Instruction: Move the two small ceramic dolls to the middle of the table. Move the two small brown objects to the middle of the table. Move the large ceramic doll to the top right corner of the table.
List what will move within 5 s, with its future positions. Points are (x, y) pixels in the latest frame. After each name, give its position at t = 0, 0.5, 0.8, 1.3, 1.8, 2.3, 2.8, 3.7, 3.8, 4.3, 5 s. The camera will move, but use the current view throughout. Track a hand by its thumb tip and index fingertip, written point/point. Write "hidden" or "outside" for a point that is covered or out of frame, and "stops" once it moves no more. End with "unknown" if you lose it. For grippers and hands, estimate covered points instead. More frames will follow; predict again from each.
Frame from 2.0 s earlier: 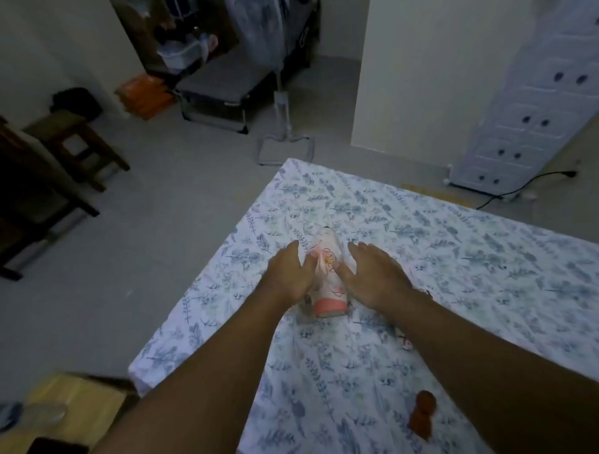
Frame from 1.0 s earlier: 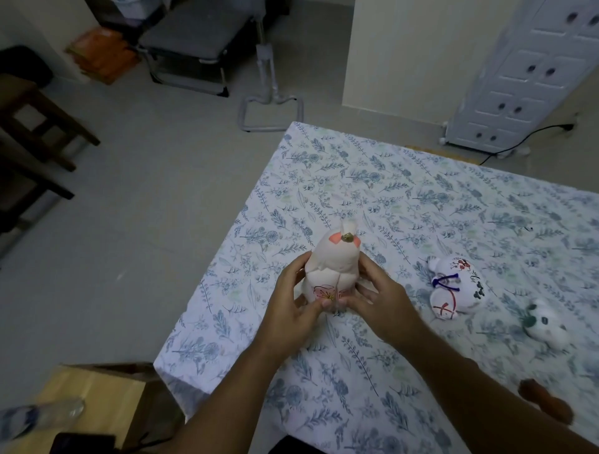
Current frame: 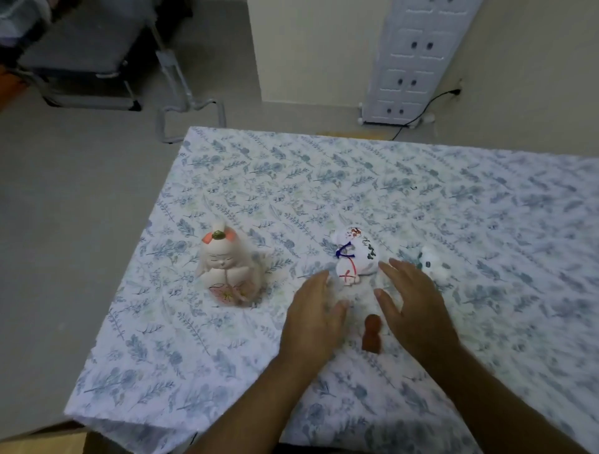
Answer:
large white and pink ceramic doll: (229, 268) (229, 268) (229, 268) (229, 268) (229, 268) (229, 268) (229, 268) (229, 268) (229, 268) (229, 268) (367, 223)
white ceramic figurine with purple ribbon: (356, 256) (358, 249) (383, 244) (380, 245) stops
tiny white ceramic figurine: (433, 265) (428, 265) (420, 255) (417, 257) stops
small brown wooden figure: (372, 333) (372, 333) (372, 333) (372, 333) (374, 328) (388, 321) (387, 327) stops
small brown wooden figure: (437, 332) (437, 332) (437, 332) (437, 332) (437, 342) (430, 325) (418, 330) stops
left hand: (346, 298)/(328, 270) (373, 267)/(342, 240) (388, 254)/(378, 230) (395, 262)/(366, 229) (399, 335)/(372, 327) (395, 334)/(392, 314) (401, 340)/(395, 329) (386, 343)/(372, 316) (358, 338)/(343, 310) (218, 292)/(188, 265) (353, 245)/(342, 194)
right hand: (379, 291)/(384, 266) (420, 280)/(434, 253) (418, 272)/(420, 241) (410, 276)/(422, 233) (422, 353)/(436, 330) (423, 334)/(423, 314) (420, 347)/(414, 315) (411, 348)/(420, 305) (392, 336)/(398, 298) (235, 296)/(248, 241) (370, 260)/(403, 200)

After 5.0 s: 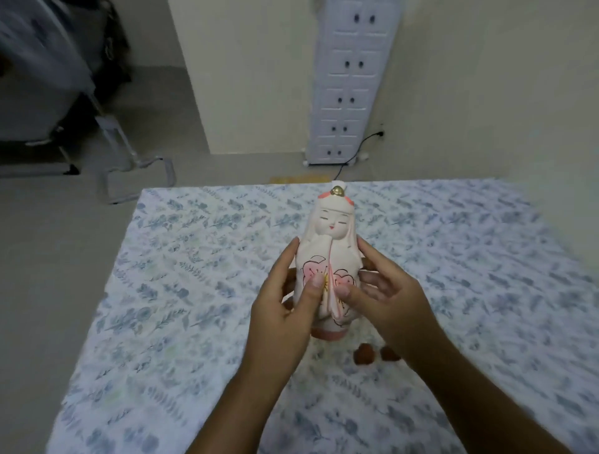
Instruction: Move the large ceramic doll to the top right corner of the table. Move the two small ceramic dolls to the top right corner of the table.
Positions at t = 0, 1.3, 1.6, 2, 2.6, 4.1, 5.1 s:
large white and pink ceramic doll: (329, 262) (555, 193) (554, 197) (556, 196) (549, 200) stops
white ceramic figurine with purple ribbon: (341, 281) (341, 281) (341, 281) (341, 281) (341, 281) (494, 256) (546, 249)
tiny white ceramic figurine: (375, 281) (375, 281) (375, 281) (375, 281) (375, 281) (523, 276) (558, 284)
left hand: (321, 284)/(304, 241) (543, 182)/(553, 177) (549, 183)/(552, 178) (553, 184)/(557, 179) (488, 218)/(473, 206) (504, 265)/(501, 251) (555, 257)/(548, 243)
right hand: (338, 294)/(354, 239) (553, 193)/(573, 189) (545, 201)/(569, 195) (543, 208)/(570, 197) (506, 233)/(512, 215) (516, 282)/(532, 262) (546, 281)/(566, 273)

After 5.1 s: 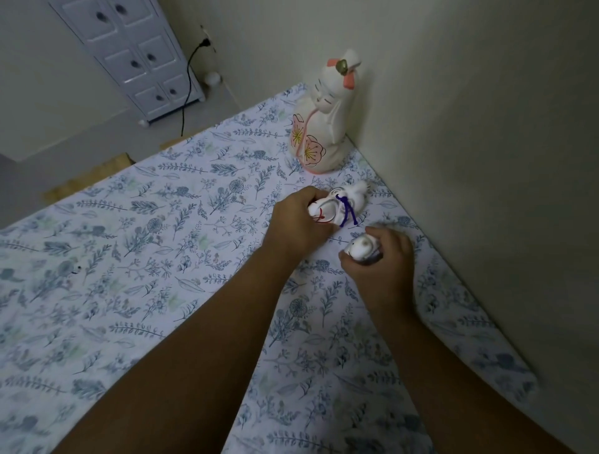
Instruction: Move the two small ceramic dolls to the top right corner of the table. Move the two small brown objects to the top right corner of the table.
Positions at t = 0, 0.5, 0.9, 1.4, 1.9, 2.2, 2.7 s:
small brown wooden figure: hidden hidden outside outside outside (244, 421) (403, 295)
small brown wooden figure: hidden hidden outside outside outside (300, 430) (431, 317)
left hand: (337, 224)/(328, 203) (325, 235)/(307, 199) (144, 416)/(122, 369) outside outside (264, 412)/(270, 378) (397, 300)/(405, 274)
right hand: (341, 258)/(364, 234) (336, 263)/(371, 230) (201, 400)/(212, 340) outside outside (301, 418)/(308, 379) (417, 310)/(422, 296)

